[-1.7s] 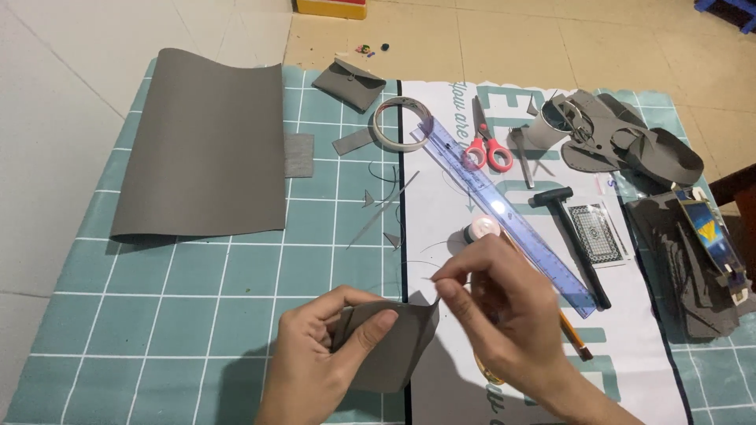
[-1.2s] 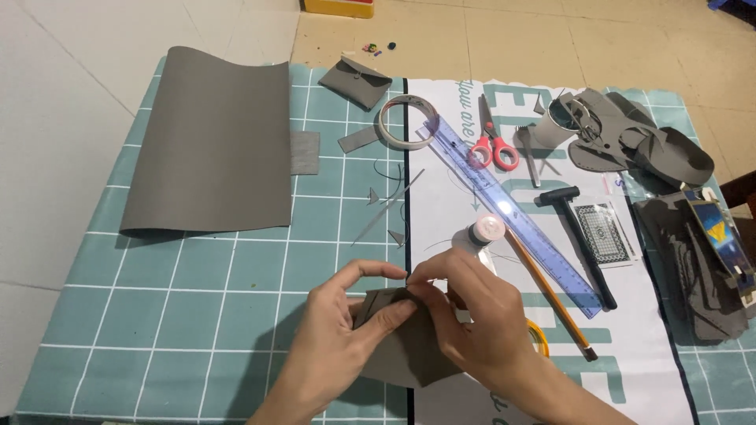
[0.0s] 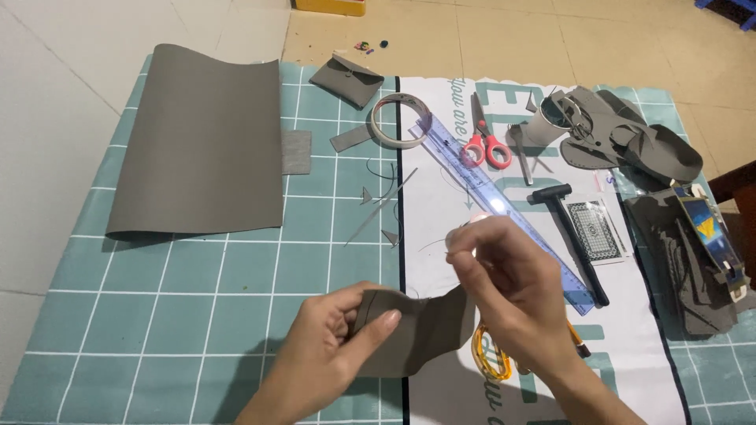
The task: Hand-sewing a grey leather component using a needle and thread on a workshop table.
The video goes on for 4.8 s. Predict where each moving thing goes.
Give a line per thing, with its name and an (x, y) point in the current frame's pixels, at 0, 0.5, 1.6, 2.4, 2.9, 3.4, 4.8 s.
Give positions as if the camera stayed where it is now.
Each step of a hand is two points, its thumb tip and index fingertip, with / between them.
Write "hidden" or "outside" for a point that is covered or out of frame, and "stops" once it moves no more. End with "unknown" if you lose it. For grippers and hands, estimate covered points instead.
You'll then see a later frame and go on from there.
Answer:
small grey leather pouch piece: (411, 331) (402, 350) (429, 330) (409, 364) (431, 334) (430, 335) (455, 347)
sewing needle with thread: (448, 250) (426, 330) (644, 229) (434, 340) (435, 349) (445, 351) (441, 374)
left hand: (398, 315)/(410, 315) (394, 343)/(417, 324) (388, 364)/(418, 347) (382, 347)/(418, 343) (413, 388)/(422, 349) (390, 367)/(416, 341) (420, 391)/(429, 370)
right hand: (456, 255)/(458, 261) (457, 300)/(437, 321) (660, 203)/(654, 231) (448, 329)/(442, 328) (468, 319)/(447, 340) (472, 317)/(460, 340) (487, 349)/(452, 370)

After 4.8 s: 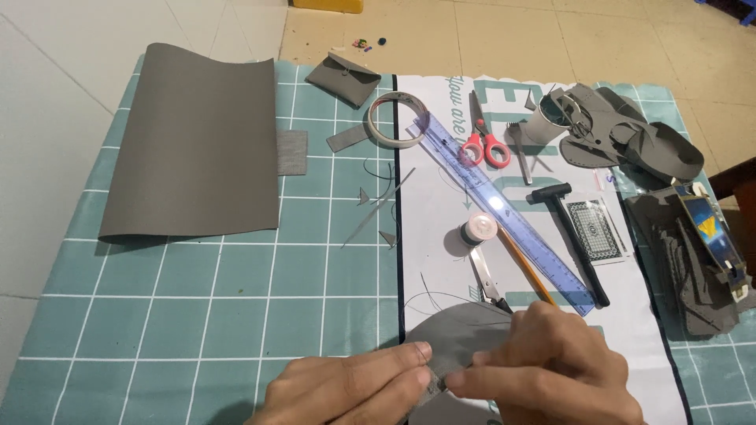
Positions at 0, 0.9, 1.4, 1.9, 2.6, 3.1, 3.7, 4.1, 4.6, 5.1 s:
small grey leather pouch piece: (455, 354) (454, 357) (416, 390) (421, 397) (434, 382) (436, 379) (436, 380) (438, 380) (429, 377) (419, 362)
sewing needle with thread: (441, 382) (443, 388) (433, 367) (432, 363) (444, 347) (448, 344) (444, 342) (446, 347) (441, 335) (427, 288)
left hand: (419, 399)/(429, 379) (432, 409)/(430, 385) (401, 376)/(421, 366) (421, 366)/(436, 375) (435, 349)/(404, 390) (440, 346)/(404, 387) (436, 343)/(417, 385) (439, 348)/(412, 391) (429, 343)/(428, 371) (412, 319)/(415, 337)
right hand: (488, 357)/(453, 378) (486, 376)/(457, 379) (454, 338)/(447, 356) (438, 348)/(433, 354) (441, 328)/(442, 336) (444, 319)/(453, 335) (454, 317)/(448, 331) (474, 317)/(450, 336) (445, 310)/(446, 324) (447, 287)/(432, 282)

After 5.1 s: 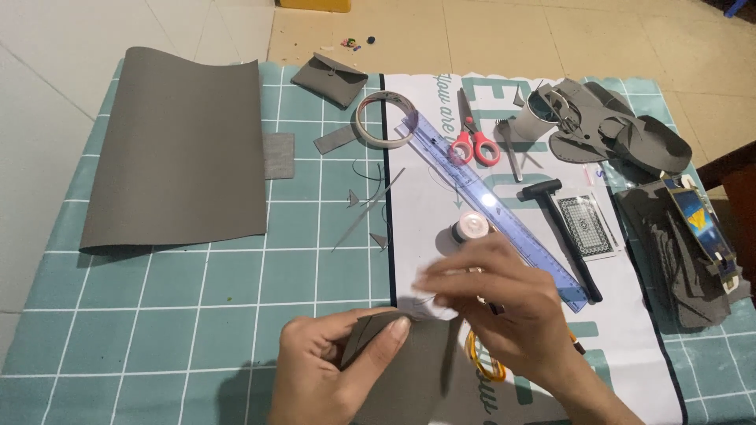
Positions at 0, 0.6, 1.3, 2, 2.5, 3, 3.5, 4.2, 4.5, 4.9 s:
small grey leather pouch piece: (411, 368) (417, 358) (377, 290) (367, 288) (382, 299) (373, 296) (358, 284) (345, 285) (344, 288) (342, 292)
sewing needle with thread: (416, 293) (411, 313) (482, 326) (502, 340) (393, 303) (412, 392) (443, 417) (466, 355) (463, 348) (476, 335)
left hand: (403, 324)/(406, 342) (407, 324)/(424, 318) (358, 289)/(354, 272) (353, 286)/(350, 266) (368, 296)/(372, 283) (350, 295)/(350, 281) (334, 284)/(324, 270) (321, 281)/(310, 264) stops
right hand: (436, 290)/(420, 287) (457, 311)/(455, 331) (527, 342)/(538, 343) (568, 340)/(573, 347) (401, 314)/(398, 302) (408, 389)/(417, 395) outside/(456, 407) (485, 381)/(476, 401) (479, 393)/(477, 391) (502, 348)/(482, 356)

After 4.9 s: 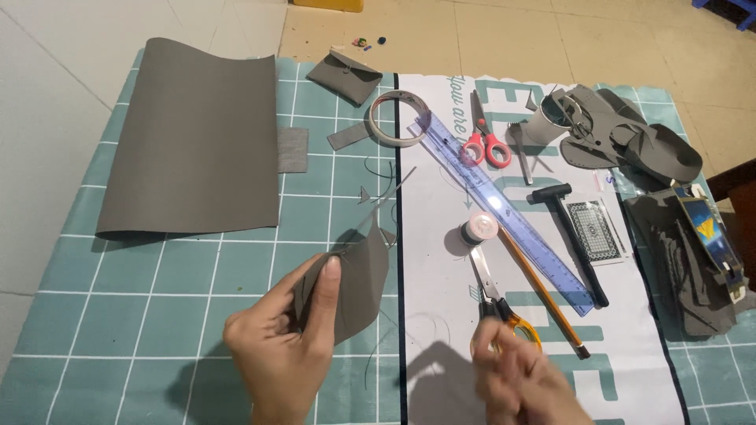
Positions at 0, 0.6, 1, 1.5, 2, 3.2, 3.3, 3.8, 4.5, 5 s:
small grey leather pouch piece: (354, 286) (362, 304) (363, 304) (395, 316) (405, 289) (407, 234) (408, 235) (408, 235) (418, 227) (417, 247)
sewing needle with thread: (482, 335) (584, 293) (643, 305) (431, 315) (417, 259) (414, 199) (415, 200) (414, 201) (420, 209) (422, 207)
left hand: (332, 271)/(325, 256) (342, 277)/(349, 282) (343, 277)/(349, 272) (389, 289)/(390, 284) (409, 252)/(412, 249) (404, 197)/(412, 189) (404, 197)/(413, 190) (400, 204)/(409, 194) (389, 226)/(414, 202) (411, 219)/(415, 202)
right hand: (508, 349)/(487, 356) (665, 296)/(648, 286) (720, 295)/(692, 276) (431, 319)/(445, 295) (425, 261)/(426, 255) (422, 208)/(427, 199) (423, 209)/(428, 199) (421, 211)/(426, 200) (439, 219)/(434, 213) (443, 214)/(435, 211)

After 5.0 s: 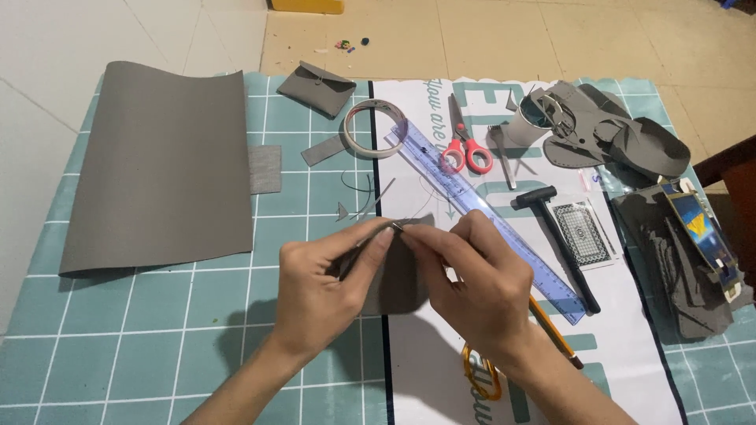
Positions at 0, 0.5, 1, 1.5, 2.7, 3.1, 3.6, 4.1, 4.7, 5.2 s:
small grey leather pouch piece: (396, 269) (392, 274) (393, 272) (398, 268) (375, 237) (385, 215) (386, 216) (387, 221) (397, 292) (397, 289)
sewing needle with thread: (398, 227) (397, 230) (397, 229) (397, 232) (386, 237) (389, 239) (391, 240) (398, 232) (399, 235) (433, 153)
left hand: (387, 241)/(391, 222) (385, 241)/(390, 219) (385, 239)/(392, 221) (368, 253)/(390, 226) (346, 237)/(369, 215) (346, 248)/(383, 224) (350, 246)/(379, 218) (359, 255)/(388, 225) (392, 258)/(397, 236) (396, 259)/(401, 238)
right hand: (421, 233)/(412, 231) (421, 233)/(412, 229) (421, 233)/(412, 227) (425, 235)/(411, 233) (394, 251)/(387, 239) (397, 246)/(393, 250) (397, 245)/(398, 252) (407, 241)/(401, 233) (405, 225)/(402, 230) (429, 189)/(433, 168)

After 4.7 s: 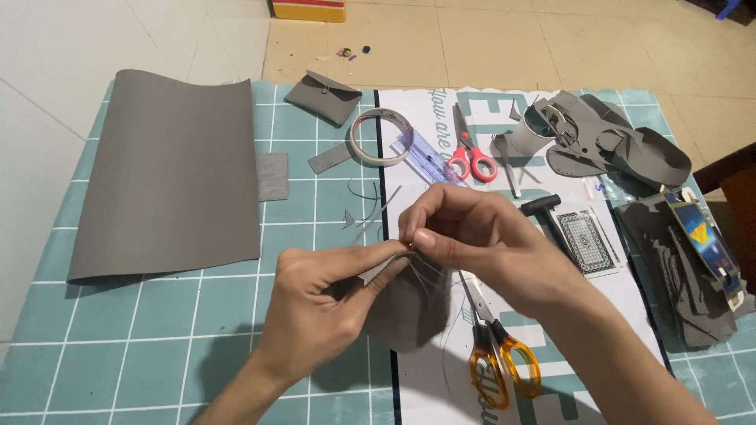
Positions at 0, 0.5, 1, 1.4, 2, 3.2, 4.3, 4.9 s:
small grey leather pouch piece: (408, 301) (407, 298) (403, 294) (402, 292) (399, 287) (393, 285) (401, 296) (397, 294)
sewing needle with thread: (410, 244) (442, 164) (448, 155) (452, 151) (474, 148) (475, 157) (450, 158) (470, 146)
left hand: (402, 267)/(407, 245) (406, 268)/(411, 247) (403, 259)/(408, 241) (399, 262)/(404, 245) (393, 255)/(396, 239) (391, 249)/(395, 235) (397, 261)/(404, 243) (392, 258)/(400, 243)
right hand: (417, 235)/(413, 240) (438, 198)/(442, 178) (445, 151)/(450, 149) (458, 153)/(451, 133) (480, 145)/(479, 149) (482, 146)/(481, 152) (454, 153)/(453, 158) (475, 140)/(476, 148)

